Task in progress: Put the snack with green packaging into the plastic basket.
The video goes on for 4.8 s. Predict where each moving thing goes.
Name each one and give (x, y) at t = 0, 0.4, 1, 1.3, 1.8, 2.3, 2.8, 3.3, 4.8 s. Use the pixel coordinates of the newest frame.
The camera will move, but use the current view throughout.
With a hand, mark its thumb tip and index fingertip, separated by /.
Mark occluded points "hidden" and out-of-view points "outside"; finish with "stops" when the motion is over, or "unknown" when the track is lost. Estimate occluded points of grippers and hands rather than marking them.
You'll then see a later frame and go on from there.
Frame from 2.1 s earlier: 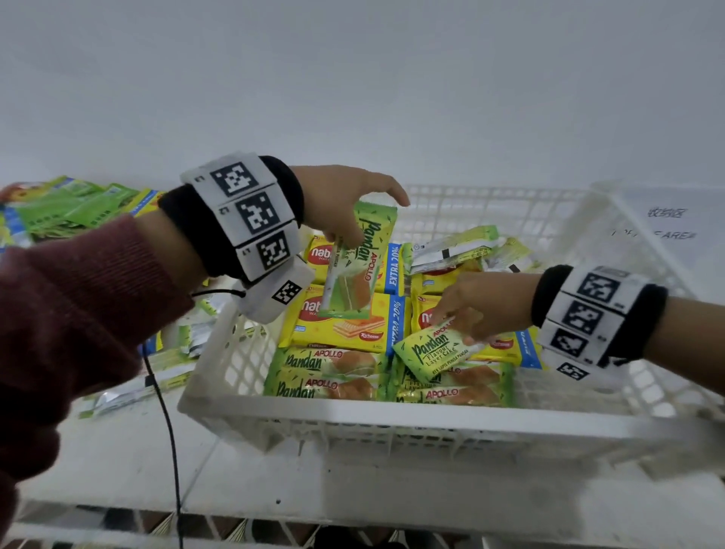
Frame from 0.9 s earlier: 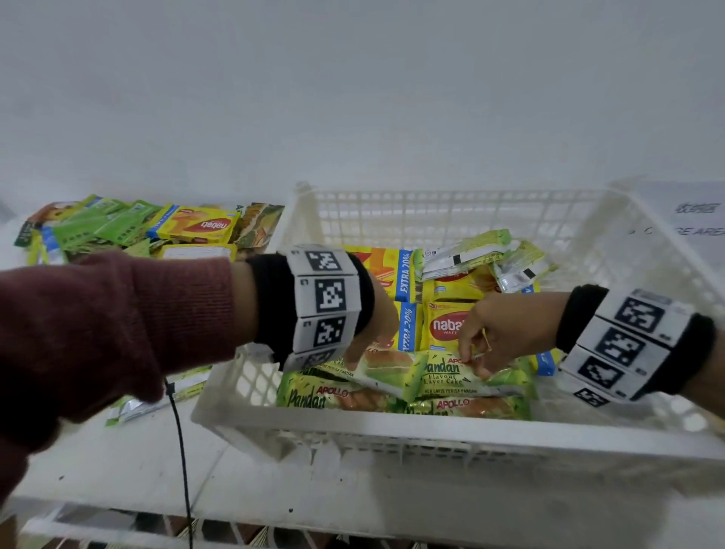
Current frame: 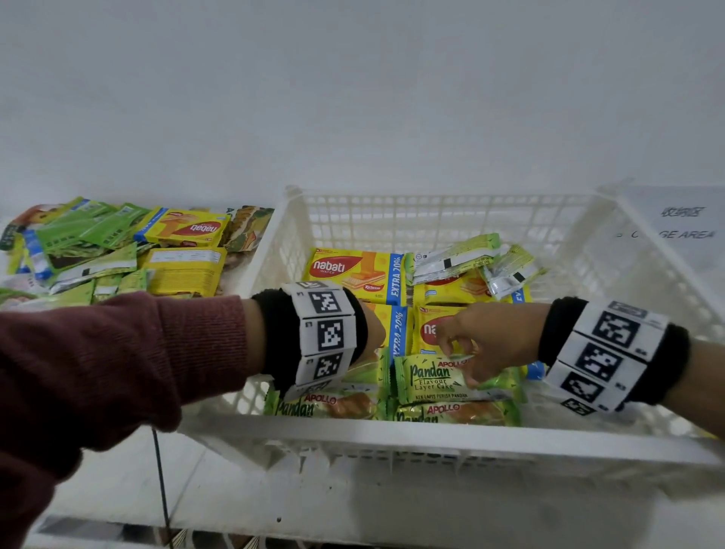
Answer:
green Pandan cake packet: (353, 375) (357, 373) (332, 358) stops
green Pandan cake packet: (455, 258) (455, 258) (455, 258) (477, 255) (471, 220) (452, 195) (385, 262) (386, 285) (384, 268)
green Pandan cake packet: (512, 272) (512, 272) (512, 272) (507, 275) (521, 235) (547, 219) (500, 308) (530, 300) (531, 330)
yellow Nabati wafer pack: (387, 331) (387, 331) (387, 331) (387, 331) (387, 331) (387, 331) (387, 331) (387, 331) (368, 319)
left hand: (360, 349)/(364, 353) (349, 350)/(358, 337) (428, 261)/(424, 236) (453, 283)/(458, 245) (456, 225)/(452, 219) (462, 189)/(455, 175) (382, 260)/(377, 257) (362, 271)/(375, 253) (360, 289)/(377, 276)
right hand: (461, 376)/(442, 352) (463, 378)/(451, 348) (535, 267)/(521, 259) (518, 286)/(498, 254) (520, 238)/(507, 228) (551, 210)/(548, 191) (489, 284)/(472, 277) (520, 287)/(519, 262) (387, 252)/(373, 237)

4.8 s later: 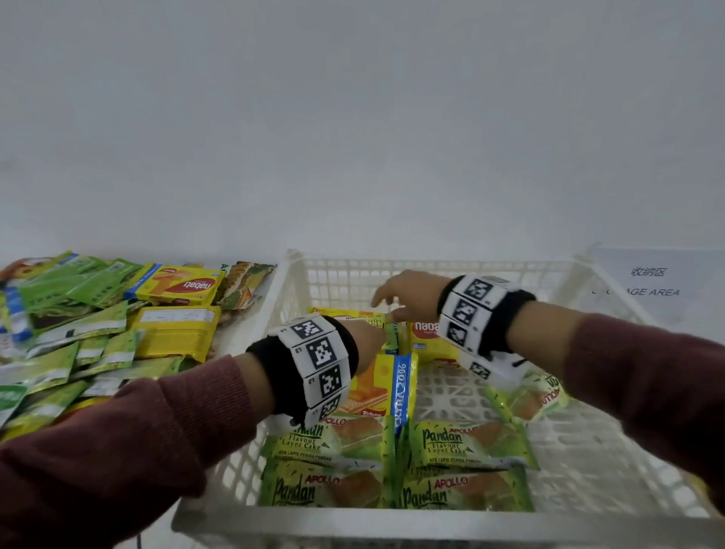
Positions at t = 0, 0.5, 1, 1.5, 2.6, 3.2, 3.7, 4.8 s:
green Pandan cake packet: (334, 439) (334, 439) (334, 439) (334, 439) (334, 439) (334, 439) (334, 439) (372, 424)
green Pandan cake packet: (470, 444) (470, 444) (470, 444) (470, 444) (470, 444) (470, 444) (470, 444) (454, 417)
green Pandan cake packet: (383, 331) (366, 294) (485, 300) (469, 309) (377, 371) (384, 393) (383, 394) hidden
green Pandan cake packet: (532, 396) (532, 396) (532, 396) (532, 396) (532, 399) (530, 366) (451, 396) hidden
yellow Nabati wafer pack: (368, 385) (365, 375) (364, 336) (375, 338) (352, 327) stops
left hand: (360, 353)/(375, 338) (360, 340)/(381, 314) (351, 329)/(354, 311) (371, 347)/(383, 309) (369, 361)/(370, 357) (374, 373)/(376, 364) (378, 381)/(385, 366) (369, 418)/(389, 368)
right hand: (385, 315)/(370, 299) (386, 308)/(387, 286) (487, 321)/(513, 307) (471, 327)/(502, 317) (543, 390)/(528, 368) (531, 358)/(521, 339) (450, 386)/(424, 373) (440, 432)/(439, 389)

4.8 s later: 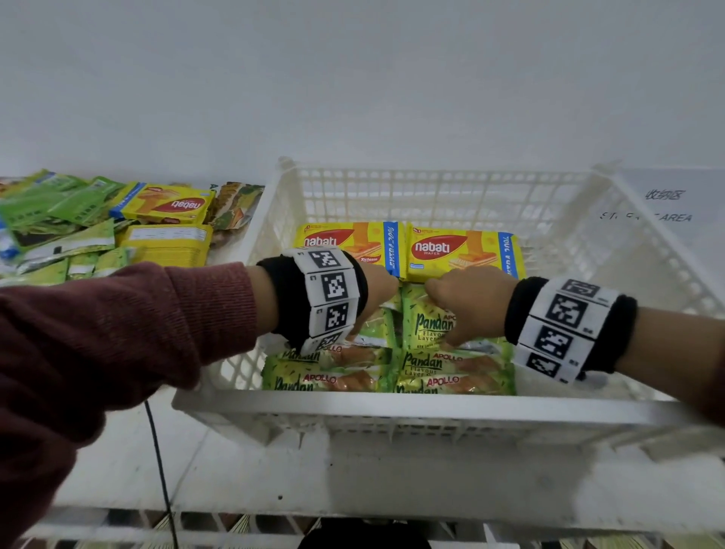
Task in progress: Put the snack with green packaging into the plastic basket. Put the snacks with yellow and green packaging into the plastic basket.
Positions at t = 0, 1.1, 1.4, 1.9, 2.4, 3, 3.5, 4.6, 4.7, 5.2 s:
green Pandan cake packet: (368, 331) (364, 334) (338, 331) stops
yellow Nabati wafer pack: hidden hidden hidden (90, 343) (90, 343) (98, 342) (96, 338) (42, 317) stops
yellow Nabati wafer pack: (165, 246) (165, 246) (165, 246) (165, 246) (165, 246) (168, 252) (174, 250) (134, 317) (139, 317) (146, 317)
left hand: (365, 329)/(387, 284) (365, 309)/(381, 288) (380, 298)/(378, 276) (213, 180)/(235, 153) outside (60, 369)/(70, 312) (57, 364)/(84, 299) outside/(69, 264) (7, 326)/(70, 273) (6, 328)/(58, 262)
right hand: (435, 342)/(437, 303) (438, 330)/(407, 302) (460, 291)/(413, 291) (307, 193)/(285, 169) outside/(7, 209) (136, 250)/(144, 212) (149, 262)/(170, 207) (91, 324)/(103, 266) (98, 322)/(115, 264) (98, 327)/(125, 281)

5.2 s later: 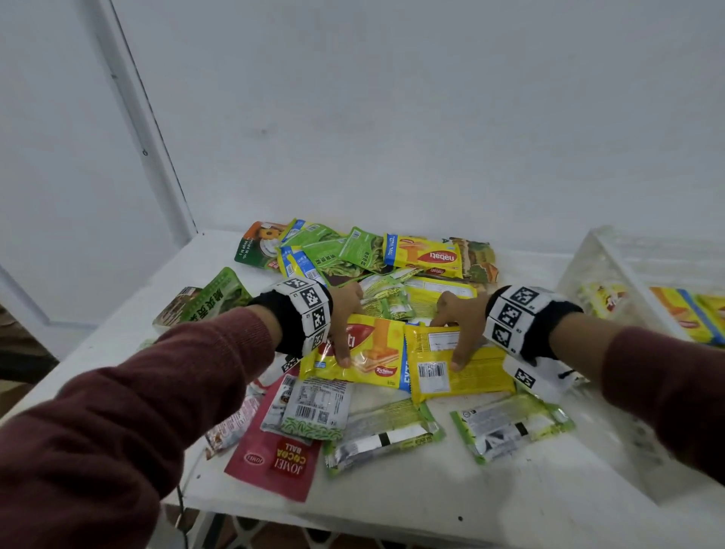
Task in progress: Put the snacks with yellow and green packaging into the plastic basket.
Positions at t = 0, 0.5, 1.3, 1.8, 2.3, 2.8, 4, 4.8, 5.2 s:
yellow Nabati wafer pack: (360, 351) (362, 343) (471, 203) outside outside outside outside outside outside
yellow Nabati wafer pack: (458, 361) (462, 361) (592, 239) outside outside outside outside outside outside
green Pandan cake packet: hidden hidden (488, 141) outside outside outside outside outside outside
left hand: (350, 361)/(356, 302) (351, 352)/(361, 290) (447, 241)/(433, 180) outside outside outside (677, 337)/(684, 287) outside outside
right hand: (445, 368)/(428, 324) (444, 366)/(435, 330) (585, 245)/(589, 211) outside outside outside outside outside outside

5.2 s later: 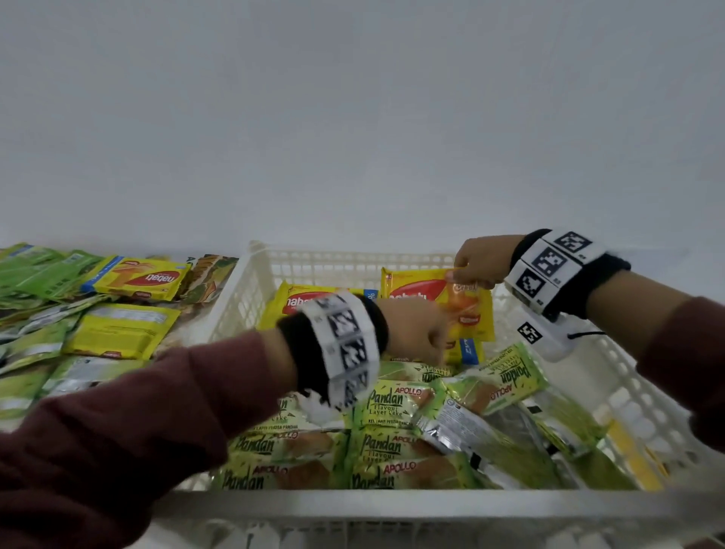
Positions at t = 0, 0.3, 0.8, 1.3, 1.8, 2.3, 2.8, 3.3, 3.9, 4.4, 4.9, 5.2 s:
yellow Nabati wafer pack: (312, 302) (343, 318) (335, 323) (334, 324) (337, 323) (321, 319) stops
yellow Nabati wafer pack: (437, 303) (433, 326) (418, 326) stops
green Pandan cake packet: (481, 447) (481, 447) (481, 447) (481, 447) (481, 447) (506, 452) (473, 410) (377, 336) (351, 337) (317, 368) (306, 408) (302, 419)
green Pandan cake packet: (493, 381) (493, 381) (493, 381) (493, 381) (493, 381) (513, 386) (494, 352) (431, 335) (422, 340) (416, 372) (410, 376) (410, 376)
left hand: (445, 356)/(434, 354) (337, 337)/(352, 288) (311, 345)/(331, 293) (315, 345)/(324, 294) (332, 334)/(336, 287) (476, 431)/(494, 406) (435, 379)/(447, 375) (351, 337)/(356, 322) (326, 360)/(340, 315) (347, 361)/(339, 348) (335, 369)/(334, 354) (344, 378)/(355, 364)
right hand: (442, 271)/(474, 285) (423, 303)/(429, 278) (411, 351)/(393, 301) (419, 365)/(389, 308) (441, 354)/(406, 301) (487, 375)/(468, 364) (476, 332)/(461, 322) (431, 323)/(427, 297) (445, 323)/(415, 279) (429, 360)/(445, 343) (415, 400)/(378, 367) (413, 400)/(375, 365)

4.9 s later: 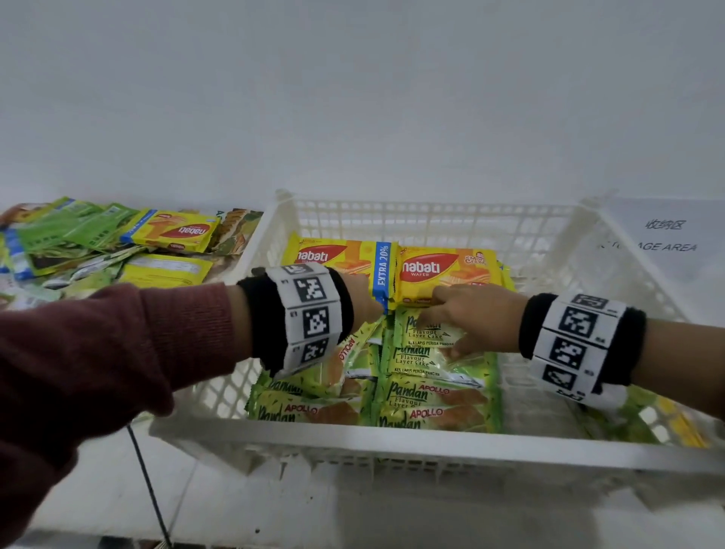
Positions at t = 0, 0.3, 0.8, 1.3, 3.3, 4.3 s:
yellow Nabati wafer pack: (447, 273) (447, 273) (460, 278) (464, 278) (441, 285) (441, 285)
green Pandan cake packet: (334, 355) (330, 365) (348, 319) (368, 331) (350, 328) (350, 328)
green Pandan cake packet: (609, 385) (609, 385) (609, 385) (609, 385) (400, 271) (335, 329)
green Pandan cake packet: (621, 421) (621, 421) (621, 421) (621, 421) (594, 416) (428, 371)
left hand: (363, 319)/(362, 305) (372, 329)/(382, 316) (348, 291)/(331, 287) (361, 334)/(364, 313) (430, 262)/(431, 254) (346, 310)/(360, 285)
right hand: (444, 352)/(406, 319) (442, 353)/(404, 318) (458, 279)/(432, 267) (467, 296)/(442, 280) (550, 361)/(555, 347) (464, 353)/(462, 334)

